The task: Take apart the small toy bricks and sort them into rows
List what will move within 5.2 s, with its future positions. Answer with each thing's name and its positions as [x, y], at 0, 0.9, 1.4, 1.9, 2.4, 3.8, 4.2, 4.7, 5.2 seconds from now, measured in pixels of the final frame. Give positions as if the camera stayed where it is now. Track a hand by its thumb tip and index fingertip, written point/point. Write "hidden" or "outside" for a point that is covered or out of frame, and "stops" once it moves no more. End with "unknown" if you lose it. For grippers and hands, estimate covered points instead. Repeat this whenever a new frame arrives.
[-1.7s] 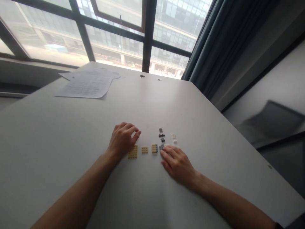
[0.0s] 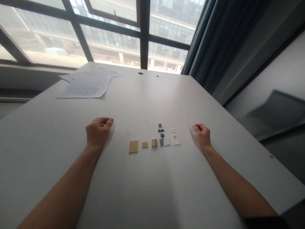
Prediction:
small white bricks: [173, 133] [173, 133] [174, 133] [178, 131] [199, 130] stops
left hand: [113, 120]/[112, 121] [112, 125]/[110, 123] [114, 127]/[113, 125] [114, 127]/[113, 126] [129, 130]/[128, 125] [178, 127]/[172, 118] [202, 131]/[193, 122] [181, 107]/[173, 101] [137, 156]/[130, 131]
right hand: [194, 125]/[193, 127] [174, 146]/[180, 131] [175, 148]/[171, 131] [183, 144]/[176, 134] [207, 141]/[200, 130] [213, 137]/[215, 124] [212, 137]/[214, 125] [211, 138]/[212, 127] [154, 170]/[162, 139]

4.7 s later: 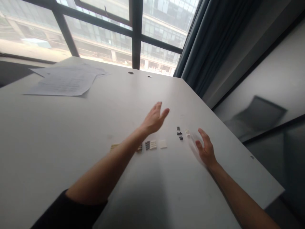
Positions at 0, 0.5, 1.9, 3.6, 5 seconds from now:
tan and grey bricks: [140, 148] [140, 148] [159, 149] hidden hidden
grey plates: [147, 146] [147, 146] [166, 148] hidden hidden
smooth white tiles: [163, 144] hidden [179, 146] hidden hidden
small dark bricks: [180, 134] [180, 134] [180, 134] [180, 134] [169, 136]
left hand: [168, 109]/[161, 103] [116, 162]/[111, 135] [164, 179]/[157, 147] unknown
right hand: [198, 141]/[199, 129] [137, 178]/[148, 143] [157, 172]/[162, 147] [172, 187]/[167, 137] [165, 147]/[163, 130]

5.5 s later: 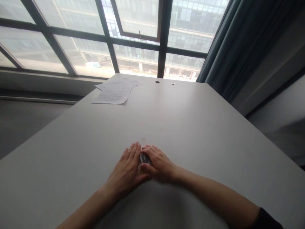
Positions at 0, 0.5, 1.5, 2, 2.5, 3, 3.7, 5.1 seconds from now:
long wide tan plate: [160, 162] [134, 162] [105, 150] [160, 144] stops
grey plates: hidden [143, 155] [153, 140] [157, 134] stops
white studded plates: hidden [152, 169] [121, 143] [120, 141] [120, 141] [120, 141] [127, 137] hidden
small dark bricks: [144, 158] [147, 155] [111, 140] [159, 130] stops
left hand: [149, 174]/[142, 145] [140, 170]/[144, 147] [119, 154]/[115, 133] [108, 139]/[102, 128] [146, 184]/[148, 142] [150, 190]/[157, 154] [130, 142]/[126, 129] [151, 139]/[152, 132]
right hand: [141, 164]/[141, 150] [142, 182]/[149, 148] [127, 146]/[126, 136] [136, 135]/[137, 127] [191, 175]/[184, 139] [175, 195]/[167, 157] [166, 176]/[166, 150] [167, 138]/[168, 128]

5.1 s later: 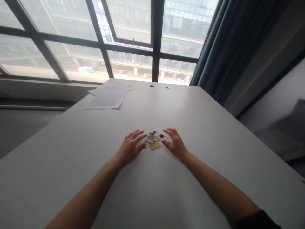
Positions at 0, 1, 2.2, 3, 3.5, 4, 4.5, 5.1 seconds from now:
long wide tan plate: [155, 146] [155, 146] [155, 146] [155, 146] [155, 146] [156, 151] [155, 150] [159, 157]
short tan plate: hidden hidden [158, 146] [145, 158] stops
left hand: [146, 143]/[147, 135] [151, 141]/[151, 139] [158, 151]/[159, 149] [145, 160]/[145, 156] [143, 162]/[144, 156] [142, 161]/[145, 154] [149, 154]/[150, 147] [157, 167]/[160, 169]
right hand: [162, 141]/[163, 131] [162, 144]/[161, 140] [158, 148]/[161, 145] [161, 147]/[160, 145] [159, 151]/[155, 146] [160, 149]/[158, 149] [158, 151]/[159, 151] [161, 155]/[160, 157]

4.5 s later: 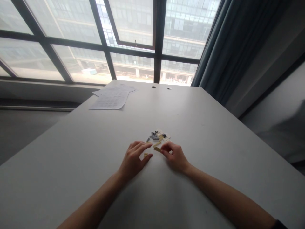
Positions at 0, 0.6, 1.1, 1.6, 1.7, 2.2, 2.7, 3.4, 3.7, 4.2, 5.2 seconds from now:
long wide tan plate: [158, 149] [162, 157] [158, 157] [158, 155] [157, 155] [138, 156] [146, 160] stops
short tan plate: [145, 155] [145, 155] [145, 155] [145, 155] [145, 155] [145, 155] [163, 157] stops
long narrow tan strip: [157, 144] [157, 144] [157, 144] [157, 144] [157, 144] [157, 144] [157, 144] [155, 145] [154, 148] [151, 154] [150, 152]
left hand: [151, 154]/[152, 147] [160, 167]/[163, 168] [154, 157]/[158, 153] [156, 163]/[159, 148] [158, 163]/[158, 149] [139, 159]/[141, 149] [145, 166]/[149, 154] [146, 167]/[148, 153] [147, 156]/[149, 148] [148, 159]/[150, 158] [146, 154]/[145, 153]
right hand: [160, 150]/[161, 151] [163, 155]/[162, 157] [158, 162]/[159, 156] [158, 162]/[161, 157] [159, 161]/[160, 158] [148, 164]/[148, 151] [164, 162]/[162, 153] [158, 144]/[157, 145] [157, 146]/[155, 148] [154, 152]/[153, 154] [156, 152]/[155, 150]

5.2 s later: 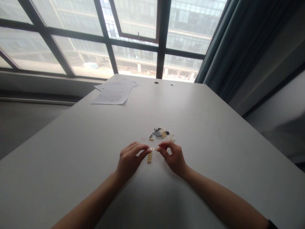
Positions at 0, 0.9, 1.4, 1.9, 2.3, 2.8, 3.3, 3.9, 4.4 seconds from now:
long narrow tan strip: [153, 149] [152, 155] stops
thin tan strip: hidden hidden hidden hidden hidden [164, 134] [163, 134] [154, 145] [151, 146]
left hand: [150, 151]/[148, 150] [152, 151]/[150, 149] [149, 161]/[150, 148] [149, 163]/[151, 151] [150, 163]/[151, 151] [148, 154]/[149, 147] [147, 148]/[148, 146] [149, 150]/[151, 144] [147, 149]/[149, 149]
right hand: [159, 149]/[159, 147] [150, 162]/[152, 149] [150, 164]/[153, 151] [151, 164]/[153, 152] [151, 163]/[153, 152] [164, 143]/[164, 138] [163, 138]/[162, 139] [157, 143]/[156, 145] [155, 147]/[153, 147]

